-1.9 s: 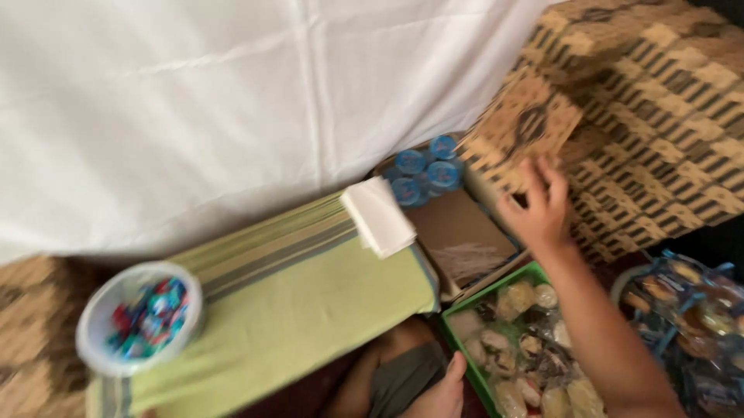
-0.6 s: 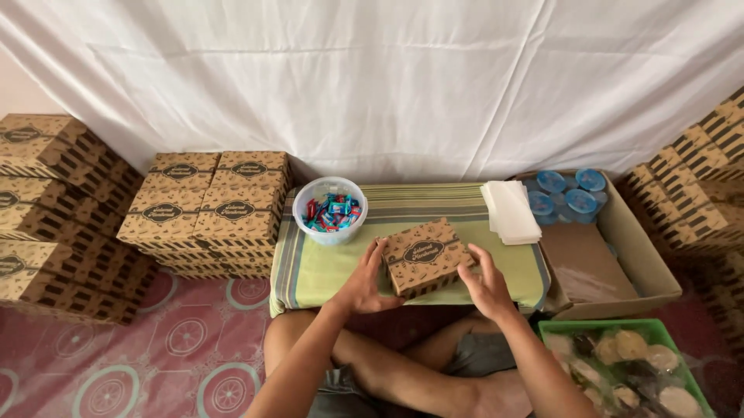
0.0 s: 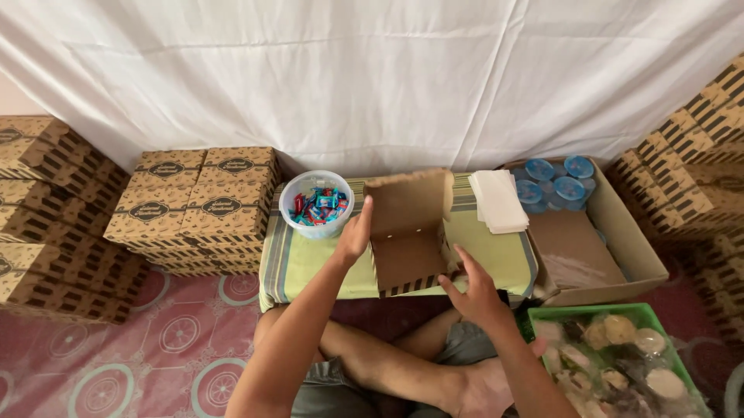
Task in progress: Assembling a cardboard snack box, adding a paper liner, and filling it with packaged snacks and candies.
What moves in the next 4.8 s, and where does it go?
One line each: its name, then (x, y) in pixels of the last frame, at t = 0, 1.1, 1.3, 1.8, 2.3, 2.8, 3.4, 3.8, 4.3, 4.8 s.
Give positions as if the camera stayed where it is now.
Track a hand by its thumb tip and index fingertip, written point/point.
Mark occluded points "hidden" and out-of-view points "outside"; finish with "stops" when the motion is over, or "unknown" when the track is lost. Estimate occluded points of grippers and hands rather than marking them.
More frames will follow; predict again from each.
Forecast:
white paper napkin liner: (500, 200) (500, 200) (500, 200) (500, 200) (500, 200) (500, 200) (500, 196) (501, 197) (516, 182) (464, 222)
left hand: (373, 196)/(375, 213) (393, 229)/(384, 209) (355, 225)/(365, 230) (382, 216)/(380, 223) (383, 227)/(369, 223) (399, 297)/(377, 257) (402, 296)/(376, 257) (399, 296)/(375, 258) (400, 302)/(371, 259) (428, 295)/(426, 272)
right hand: (441, 277)/(456, 247) (441, 291)/(463, 256) (481, 237)/(475, 232) (438, 207)/(444, 204) (458, 213)/(461, 212) (490, 227)/(501, 217) (495, 225)/(500, 224) (508, 222)/(514, 215) (542, 193)/(544, 190) (523, 227)/(514, 220)

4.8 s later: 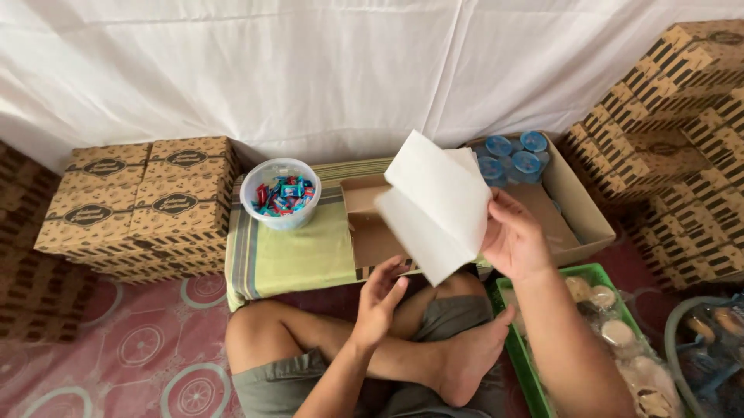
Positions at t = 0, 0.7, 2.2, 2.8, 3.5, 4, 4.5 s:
white paper napkin liner: (436, 206) (430, 270) (401, 316) (379, 328) (398, 350) (412, 345) (385, 343)
left hand: (405, 281)/(401, 258) (358, 313)/(384, 281) (378, 326)/(381, 319) (358, 321)/(368, 317) (391, 345)/(387, 322) (403, 345)/(407, 328) (378, 315)/(381, 313)
right hand: (493, 205)/(484, 199) (477, 280)/(466, 275) (441, 324)/(437, 319) (414, 344)/(404, 333) (416, 325)/(414, 325) (407, 342)/(411, 336) (413, 336)/(419, 339)

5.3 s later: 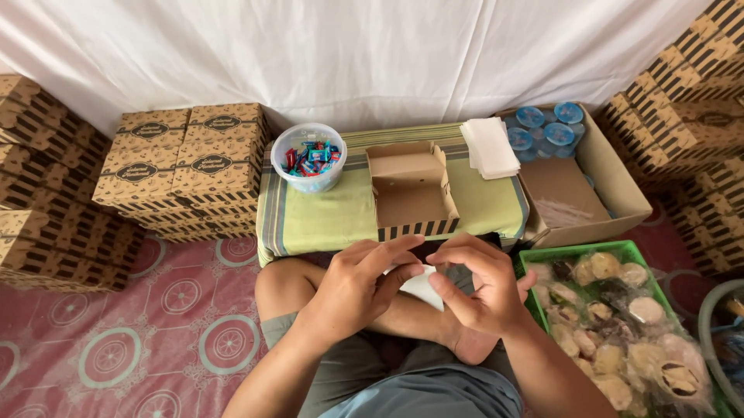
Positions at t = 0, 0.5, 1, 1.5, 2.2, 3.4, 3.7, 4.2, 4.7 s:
white paper napkin liner: (421, 286) (425, 284) (418, 286) (419, 299) (445, 261) (427, 281) (438, 262) (414, 268) (401, 291)
left hand: (417, 264)/(421, 238) (398, 259)/(400, 234) (408, 280)/(400, 231) (412, 279)/(405, 229) (380, 287)/(370, 239) (399, 287)/(383, 242) (387, 299)/(373, 244) (408, 284)/(398, 258) (360, 255)/(423, 269)
right hand: (427, 275)/(428, 264) (447, 262)/(442, 261) (430, 273)/(428, 271) (421, 266)/(418, 268) (488, 240)/(488, 239) (428, 271)/(430, 268) (451, 256)/(452, 252) (436, 265)/(430, 251) (426, 279)/(417, 285)

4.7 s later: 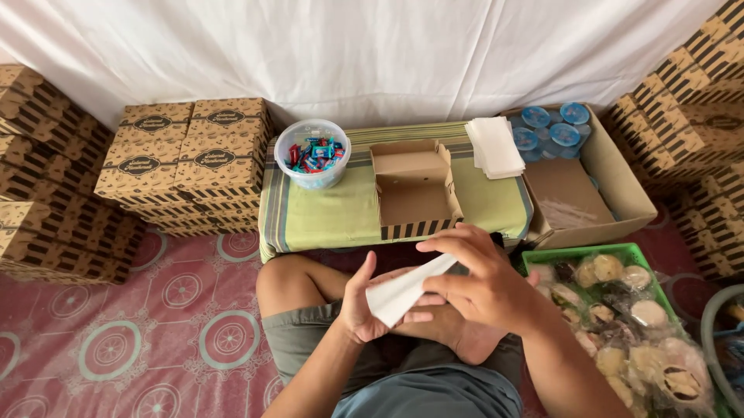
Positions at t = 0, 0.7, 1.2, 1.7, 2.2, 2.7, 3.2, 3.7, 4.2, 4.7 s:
white paper napkin liner: (405, 290) (402, 282) (401, 269) (425, 210) (416, 207) (414, 203) (417, 193) (417, 198) (417, 206) (414, 205)
left hand: (363, 252)/(427, 268) (381, 293)/(390, 272) (388, 277)/(384, 268) (398, 236)/(379, 213) (389, 187)/(395, 156) (389, 178)/(401, 162) (388, 181)/(400, 164) (400, 193)/(411, 163) (421, 194)/(435, 158) (402, 191)/(426, 155)
right hand: (431, 280)/(422, 286) (458, 304)/(451, 287) (437, 262)/(438, 260) (445, 181)/(441, 178) (409, 170)/(411, 167) (421, 187)/(418, 162) (388, 211)/(397, 205) (379, 243)/(398, 227) (375, 245)/(396, 226) (378, 243)/(404, 226)

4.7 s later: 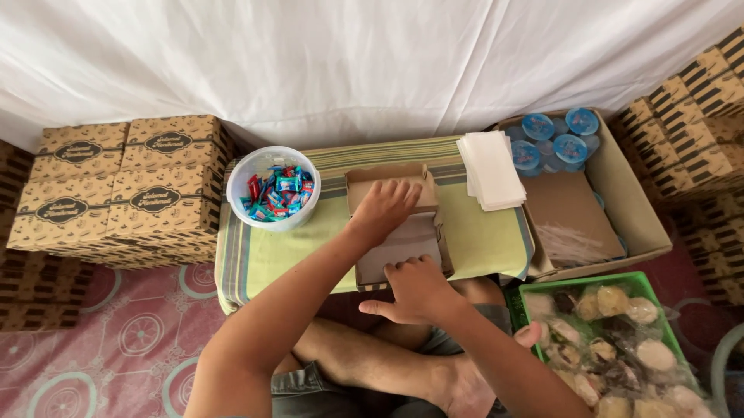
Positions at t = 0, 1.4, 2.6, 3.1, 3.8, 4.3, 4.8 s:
water cup with blue lid: (524, 157) (524, 157) (524, 157) (524, 157) (541, 177) (529, 212) (419, 259)
left hand: (388, 221)/(415, 185) (366, 211)/(383, 194) (381, 209)/(390, 187) (341, 271)/(329, 253) (336, 268)/(328, 254) (334, 271)/(324, 258) (344, 286)/(326, 266)
right hand: (361, 308)/(392, 274) (425, 206)/(419, 195) (371, 273)/(399, 252) (535, 182)/(541, 146) (538, 190)/(549, 163) (541, 199)/(546, 181) (399, 294)/(443, 216)

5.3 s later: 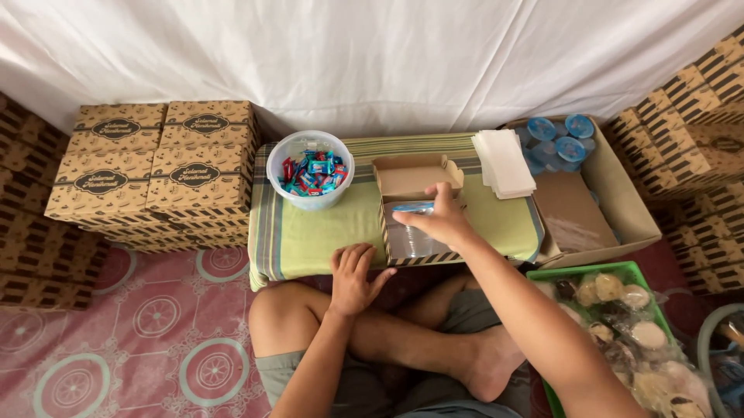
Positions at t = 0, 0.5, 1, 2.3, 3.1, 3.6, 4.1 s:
water cup with blue lid: (413, 226) (400, 233) stops
thin wrapped drinking straw: hidden hidden hidden (580, 198) (601, 177) (430, 202) (397, 210)
right hand: (396, 213)/(429, 194) (389, 219)/(405, 220) (410, 220)/(407, 217) (584, 201)/(585, 191) (602, 197)/(596, 190) (466, 207)/(447, 204) (424, 206)/(418, 214)

